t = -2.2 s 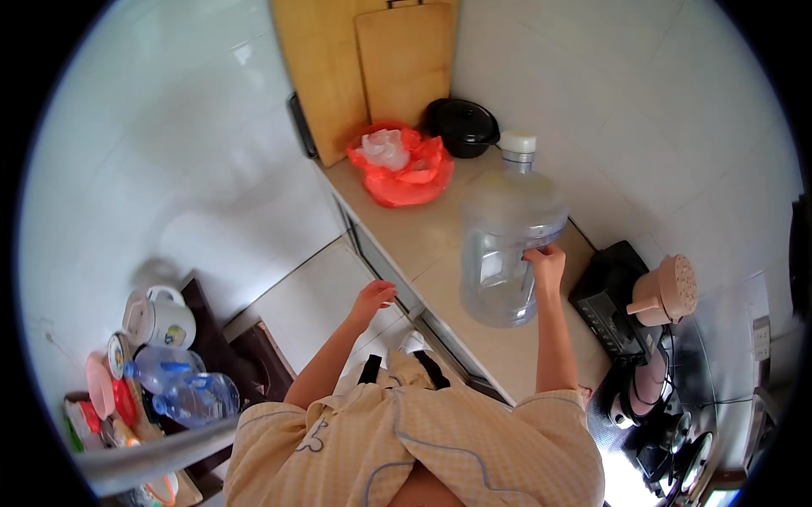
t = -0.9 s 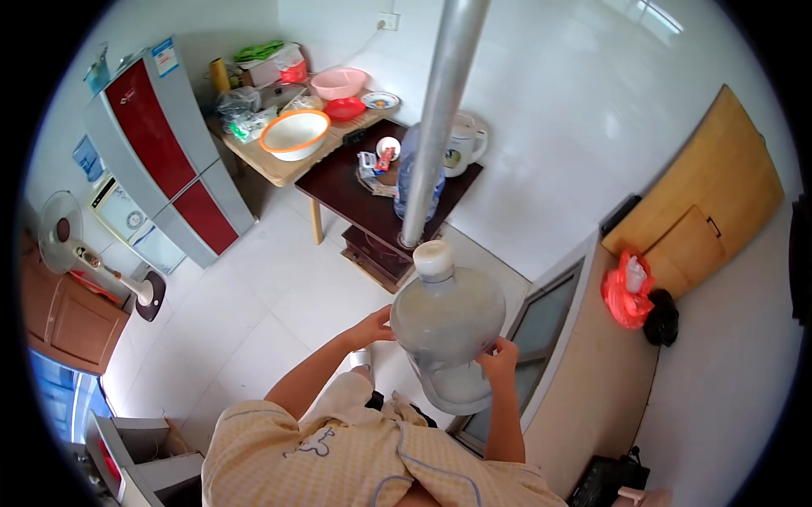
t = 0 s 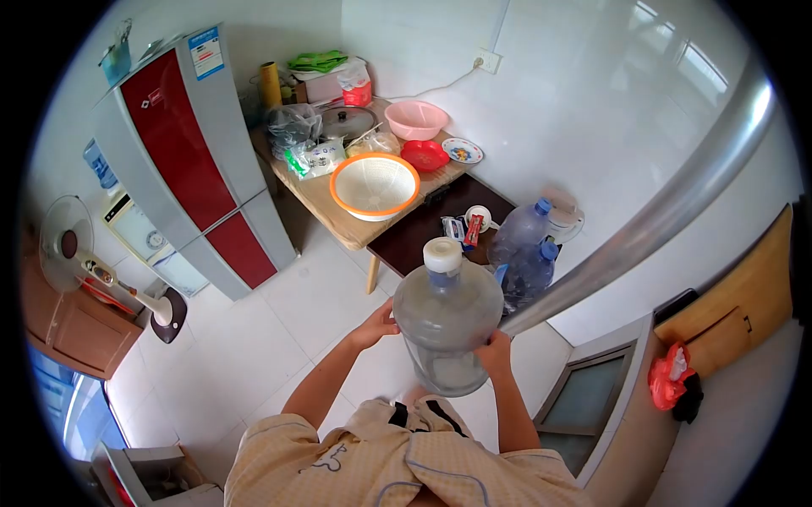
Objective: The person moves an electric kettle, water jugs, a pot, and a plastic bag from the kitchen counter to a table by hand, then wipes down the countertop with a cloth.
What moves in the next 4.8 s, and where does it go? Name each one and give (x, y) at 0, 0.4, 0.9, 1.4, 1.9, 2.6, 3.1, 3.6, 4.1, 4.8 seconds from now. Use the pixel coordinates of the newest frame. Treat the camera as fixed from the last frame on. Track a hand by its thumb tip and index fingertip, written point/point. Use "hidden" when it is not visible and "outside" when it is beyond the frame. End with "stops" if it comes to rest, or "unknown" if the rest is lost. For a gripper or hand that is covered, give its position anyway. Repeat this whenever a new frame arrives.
large clear water jug: (448, 319) (437, 265) (438, 231) (432, 228) stops
left hand: (400, 332)/(409, 295) (407, 258)/(407, 242) (413, 207)/(417, 206) (411, 203)/(414, 203) (405, 204)/(403, 206) (489, 376)/(488, 375) (566, 435)/(562, 436) (639, 424)/(636, 425) (694, 379)/(693, 378) (689, 378)/(686, 376)
right hand: (469, 341)/(474, 334) (462, 279)/(465, 274) (453, 248)/(454, 245) (447, 244)/(449, 238) (448, 259)/(457, 251) (486, 444)/(488, 439) (544, 467)/(544, 462) (602, 467)/(601, 464) (658, 448)/(654, 446) (687, 420)/(683, 422)

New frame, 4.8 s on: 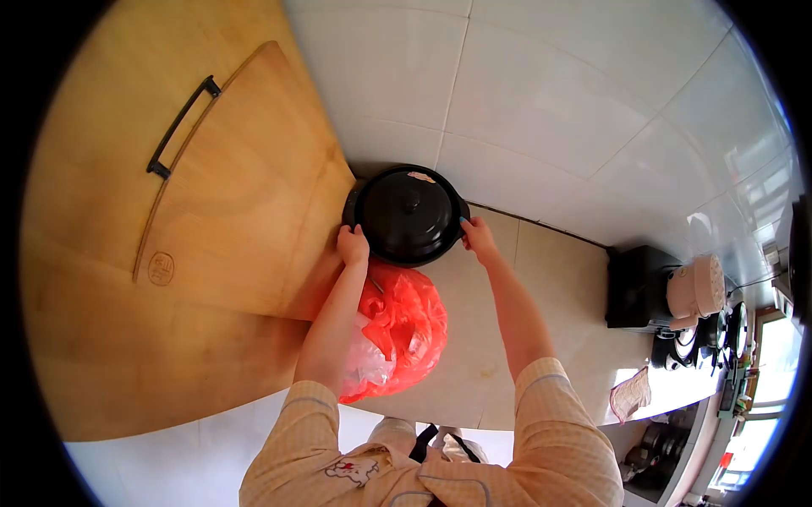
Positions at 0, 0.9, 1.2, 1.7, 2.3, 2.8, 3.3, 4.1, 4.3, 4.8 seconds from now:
black lidded pot: (407, 215) (474, 257) (523, 293) (617, 451) outside outside outside hidden outside outside
left hand: (358, 222)/(351, 227) (428, 222)/(423, 224) (465, 235)/(455, 242) (623, 392)/(609, 389) outside outside unknown
right hand: (461, 218)/(463, 225) (521, 266)/(516, 267) (573, 316)/(564, 313) (626, 478)/(620, 472) outside outside outside unknown

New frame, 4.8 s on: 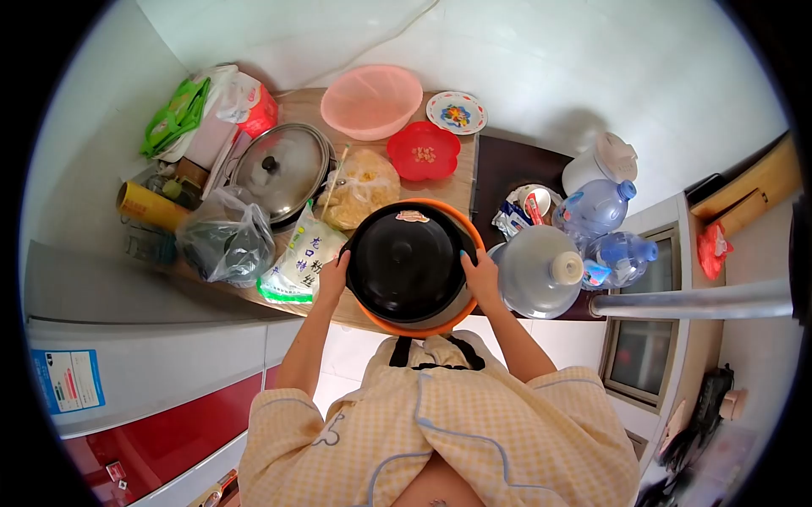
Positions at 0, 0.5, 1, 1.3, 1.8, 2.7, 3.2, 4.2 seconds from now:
left hand: (346, 251)/(347, 261) (347, 246)/(340, 264) (351, 247)/(335, 269) (351, 250)/(335, 269) (431, 338)/(419, 346) (647, 410)/(639, 408) (696, 309)/(688, 314) (713, 227)/(706, 227)
right hand: (463, 253)/(471, 263) (454, 239)/(464, 244) (455, 243)/(468, 253) (458, 267)/(466, 278) (501, 375)/(499, 380) (635, 417)/(631, 415) (691, 368)/(691, 365) (714, 278)/(711, 283)

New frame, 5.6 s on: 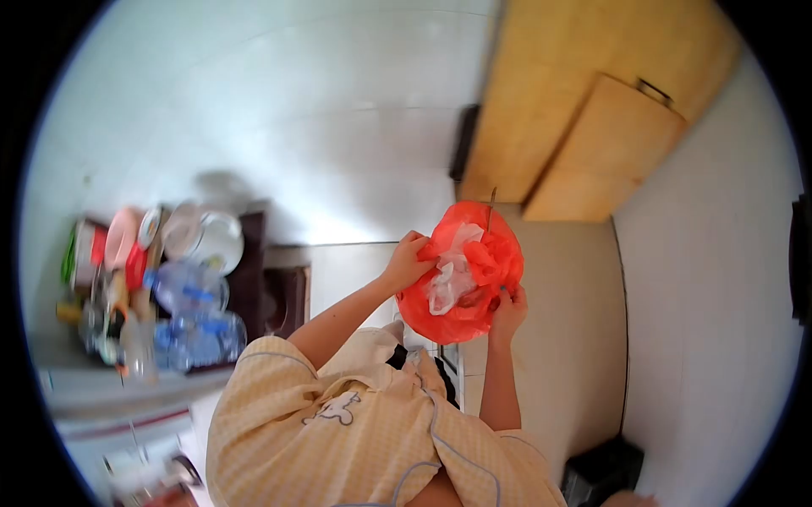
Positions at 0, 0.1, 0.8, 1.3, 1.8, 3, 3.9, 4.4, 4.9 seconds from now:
red plastic bag: (462, 271) (462, 271) (430, 255) (205, 227) (220, 234) (229, 256) hidden hidden hidden
pink-edged cloth: outside outside outside outside outside outside outside outside (516, 502)
left hand: (436, 260)/(433, 244) (433, 262)/(426, 245) (389, 254)/(372, 246) (169, 228)/(156, 228) (208, 255)/(198, 257) (206, 282)/(203, 283) (482, 380)/(482, 382) (515, 401)/(527, 404) (497, 408)/(528, 409)
right hand: (504, 288)/(505, 280) (509, 280)/(509, 273) (461, 217)/(455, 210) (234, 171)/(230, 171) (222, 207)/(218, 206) (236, 220)/(225, 217) (438, 419)/(444, 429) (474, 465)/(472, 474) (517, 498)/outside

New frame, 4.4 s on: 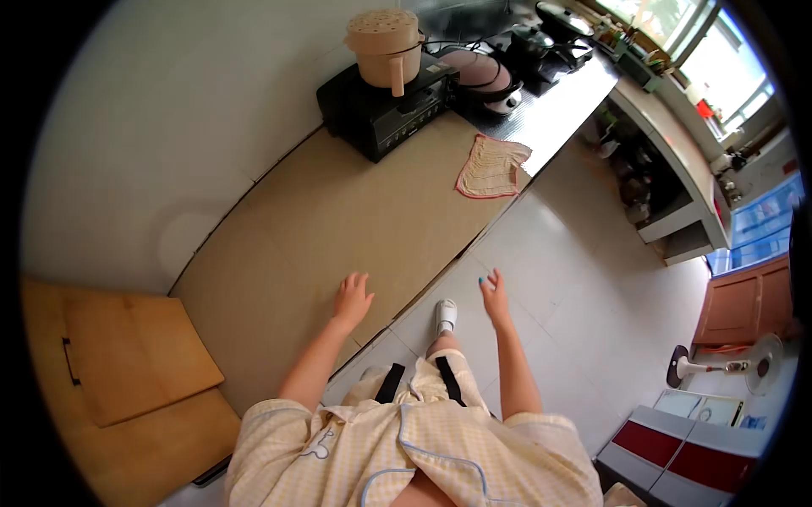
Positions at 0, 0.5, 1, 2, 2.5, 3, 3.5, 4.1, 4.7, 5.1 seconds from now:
pink-edged cloth: (491, 167) (493, 160) (421, 191) (355, 274) (468, 190) (384, 196) (376, 160) (332, 171) (334, 186) (337, 188)
left hand: (374, 296)/(367, 274) (396, 304)/(372, 258) (386, 300)/(372, 267) (329, 346)/(309, 333) (375, 285)/(357, 277) (381, 196)/(381, 187) (353, 143)/(355, 144) (310, 155)/(303, 160) (310, 168)/(314, 178) (317, 171)/(318, 178)
right hand: (483, 278)/(494, 266) (486, 166)/(497, 150) (399, 208)/(409, 182) (358, 291)/(343, 276) (467, 186)/(467, 186) (401, 186)/(392, 193) (353, 152)/(367, 184) (333, 188)/(329, 177) (332, 193)/(341, 199) (339, 197)/(350, 201)

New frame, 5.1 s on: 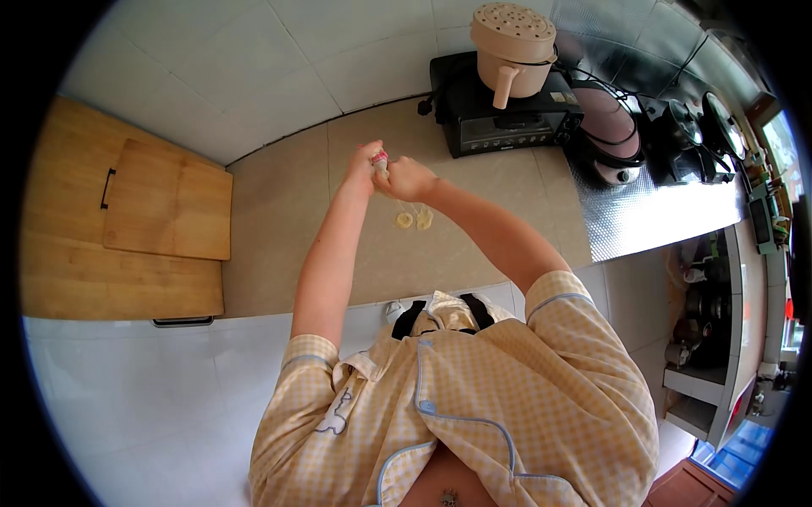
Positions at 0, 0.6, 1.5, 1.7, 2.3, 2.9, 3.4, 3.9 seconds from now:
pink-edged cloth: (381, 166) (411, 178) (562, 183) (540, 190) (496, 229) (461, 233) (384, 174) (493, 219)
left hand: (378, 140)/(376, 146) (374, 174)/(384, 180) (435, 213)/(441, 196) (421, 225)/(425, 212) (387, 271)/(355, 252) (375, 277)/(341, 249) stops
right hand: (376, 175)/(390, 182) (436, 179)/(436, 174) (567, 188)/(568, 167) (538, 214)/(523, 196) (473, 250)/(478, 222) (441, 264)/(429, 237) (362, 191)/(356, 171) (481, 233)/(479, 206)

